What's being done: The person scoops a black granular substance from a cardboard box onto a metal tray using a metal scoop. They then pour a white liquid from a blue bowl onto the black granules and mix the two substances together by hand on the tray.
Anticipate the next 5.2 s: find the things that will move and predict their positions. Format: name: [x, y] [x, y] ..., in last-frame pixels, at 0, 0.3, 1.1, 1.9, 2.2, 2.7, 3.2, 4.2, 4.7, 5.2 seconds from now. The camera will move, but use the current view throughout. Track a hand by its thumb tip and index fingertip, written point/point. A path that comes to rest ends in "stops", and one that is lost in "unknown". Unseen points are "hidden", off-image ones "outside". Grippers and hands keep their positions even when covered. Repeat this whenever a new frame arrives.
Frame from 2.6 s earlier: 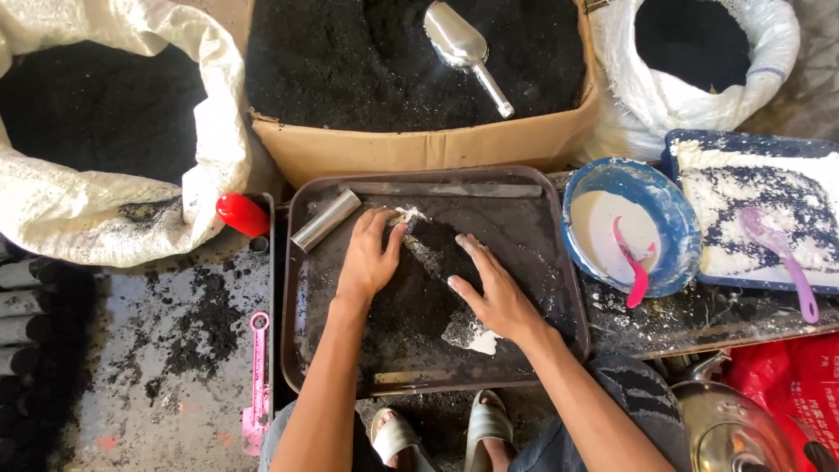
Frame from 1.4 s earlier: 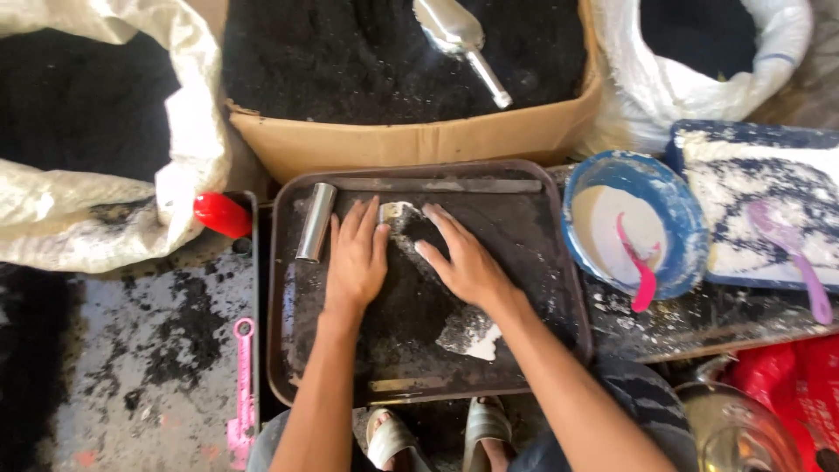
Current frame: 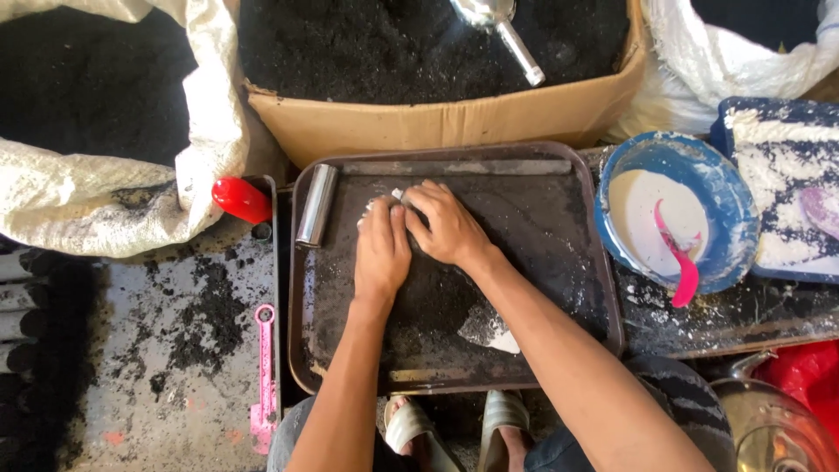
pile of black granular mixture: [430, 273] [433, 274] [420, 264] [458, 268] [464, 267] [467, 269] [470, 267] [460, 271] [467, 276] [458, 273]
left hand: [398, 209]/[402, 208] [406, 223]/[406, 213] [392, 223]/[363, 196] [412, 228]/[384, 200] [433, 234]/[398, 206] [439, 233]/[405, 217] [450, 244]/[418, 236] [441, 269]/[440, 257] [468, 288]/[451, 255] [454, 279]/[435, 253]
right hand: [404, 211]/[407, 213] [411, 227]/[408, 219] [422, 273]/[425, 232] [498, 366]/[532, 270] [493, 351]/[513, 273] [507, 359]/[532, 297] [500, 352]/[506, 322] [456, 309]/[469, 245] [485, 294]/[487, 245] [464, 316]/[461, 251]

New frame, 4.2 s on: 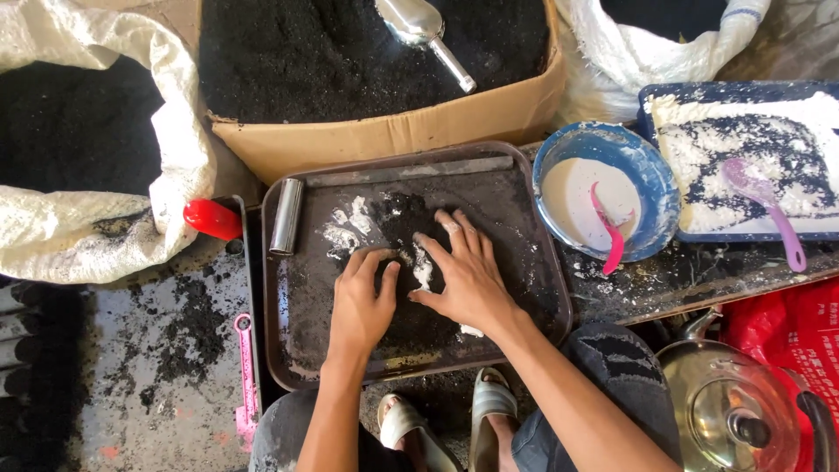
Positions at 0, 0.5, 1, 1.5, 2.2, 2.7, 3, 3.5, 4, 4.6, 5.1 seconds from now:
pile of black granular mixture: [412, 262] [418, 266] [413, 265] [424, 269] [432, 267] [419, 263] [418, 266] [416, 265] [416, 266] [423, 268] [431, 271]
left hand: [392, 261]/[393, 252] [420, 277]/[404, 249] [408, 270]/[391, 249] [408, 284]/[392, 255] [407, 282]/[404, 255] [405, 278]/[402, 266] [403, 279]/[400, 267] [401, 278]/[394, 253] [401, 277]/[399, 260] [402, 277]/[394, 284] [393, 279]/[390, 270]
right hand: [411, 296]/[419, 239] [434, 280]/[433, 236] [423, 303]/[414, 245] [426, 272]/[428, 261] [440, 258]/[448, 251] [427, 254]/[455, 252] [417, 254]/[417, 251] [413, 271]/[408, 260] [409, 264]/[427, 273] [439, 258]/[445, 260] [475, 342]/[469, 256]

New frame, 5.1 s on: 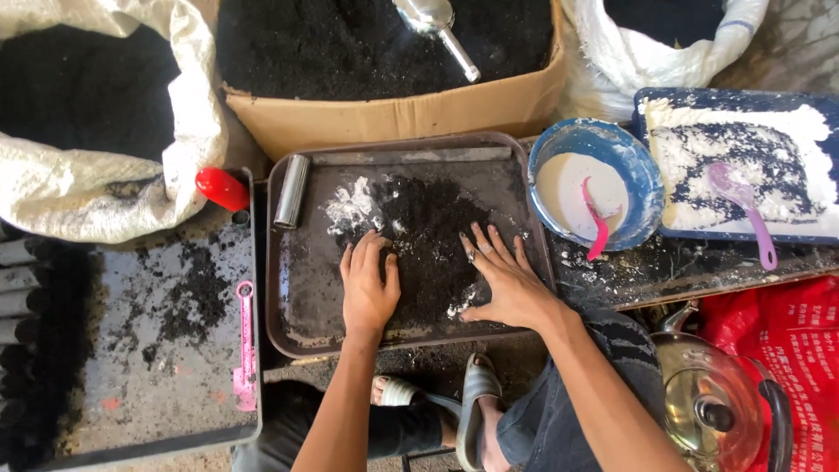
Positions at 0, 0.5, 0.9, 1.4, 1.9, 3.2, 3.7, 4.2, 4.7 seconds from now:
pile of black granular mixture: [427, 249] [429, 246] [423, 252] [412, 247] [409, 248] [412, 254] [405, 254] [409, 254] [413, 258]
left hand: [391, 255]/[389, 246] [392, 256]/[390, 245] [398, 259]/[381, 245] [354, 225]/[340, 203] [356, 223]/[340, 208] [367, 234]/[364, 231] [348, 225]/[348, 204] [352, 244]/[367, 212] [355, 254]/[367, 227]
right hand: [464, 317]/[463, 237] [454, 304]/[460, 248] [446, 272]/[451, 239] [447, 266]/[452, 230] stops

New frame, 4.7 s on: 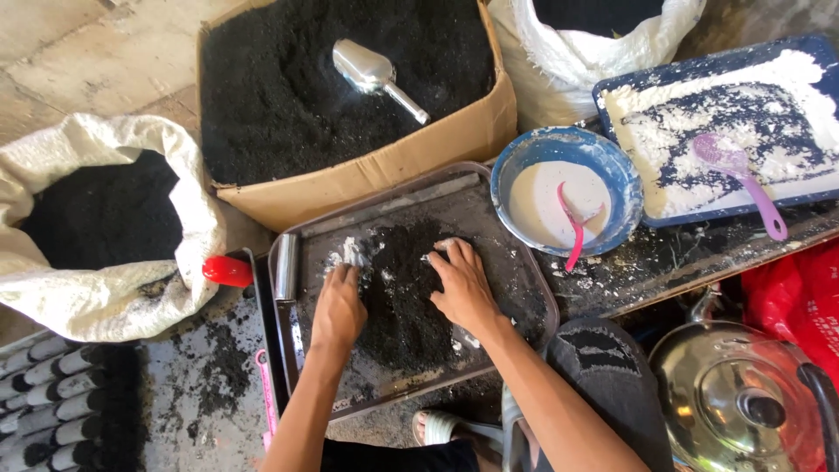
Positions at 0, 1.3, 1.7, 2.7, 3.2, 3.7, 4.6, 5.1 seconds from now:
left hand: [350, 303]/[358, 275] [367, 359]/[373, 317] [368, 352]/[357, 328] [362, 318]/[357, 312] [372, 263]/[359, 238] [368, 287]/[367, 271] [400, 318]/[372, 286] [401, 297]/[388, 273]
right hand: [437, 295]/[432, 262] [438, 293]/[431, 257] [434, 295]/[431, 254] [435, 294]/[430, 262] [433, 293]/[429, 260] [433, 293]/[429, 258] [433, 289]/[427, 240] [433, 285]/[423, 251]

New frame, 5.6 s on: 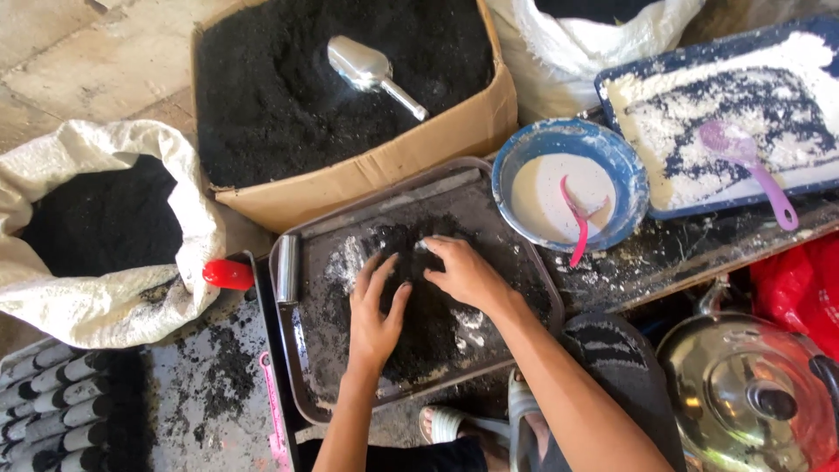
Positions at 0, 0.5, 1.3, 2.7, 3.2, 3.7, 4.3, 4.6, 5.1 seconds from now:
left hand: [407, 286]/[397, 255] [415, 289]/[415, 279] [411, 291]/[416, 284] [418, 289]/[420, 283] [398, 294]/[415, 292] [414, 322]/[418, 319] [384, 313]/[377, 309] [393, 312]/[387, 296] [395, 329]/[384, 306]
right hand: [426, 272]/[421, 247] [426, 277]/[427, 256] [419, 290]/[420, 265] [407, 275]/[421, 253] [407, 292]/[414, 261] [420, 322]/[415, 279] [423, 272]/[423, 269] [424, 263]/[439, 282] [425, 262]/[431, 279]

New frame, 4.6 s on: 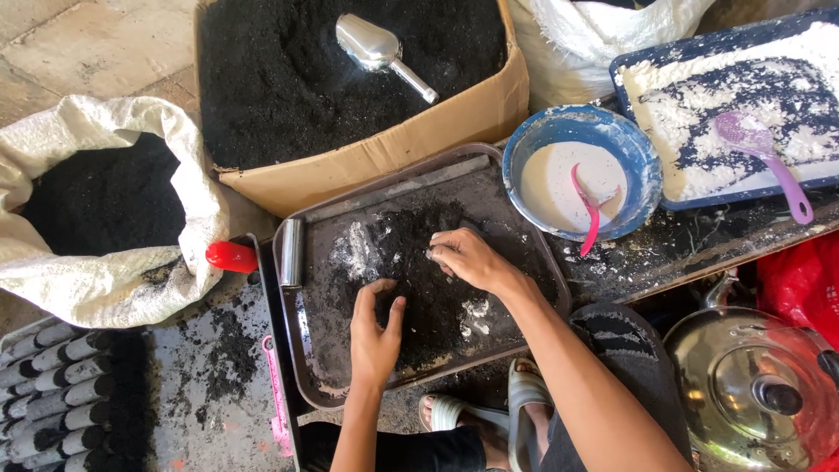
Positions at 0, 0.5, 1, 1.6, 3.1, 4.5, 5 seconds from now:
pile of black granular mixture: [418, 283] [422, 283] [416, 282] [409, 278] [400, 285] stops
left hand: [398, 298]/[392, 282] [400, 316]/[388, 293] [398, 305]/[383, 285] [388, 300]/[365, 279] [359, 304]/[347, 278] [366, 305]/[357, 282] [363, 305]/[356, 281]
right hand: [430, 250]/[445, 270] [431, 250]/[437, 267] [434, 266]/[443, 258] [430, 254]/[426, 249] [380, 286]/[367, 260] [415, 288]/[395, 254] [397, 274]/[381, 246]

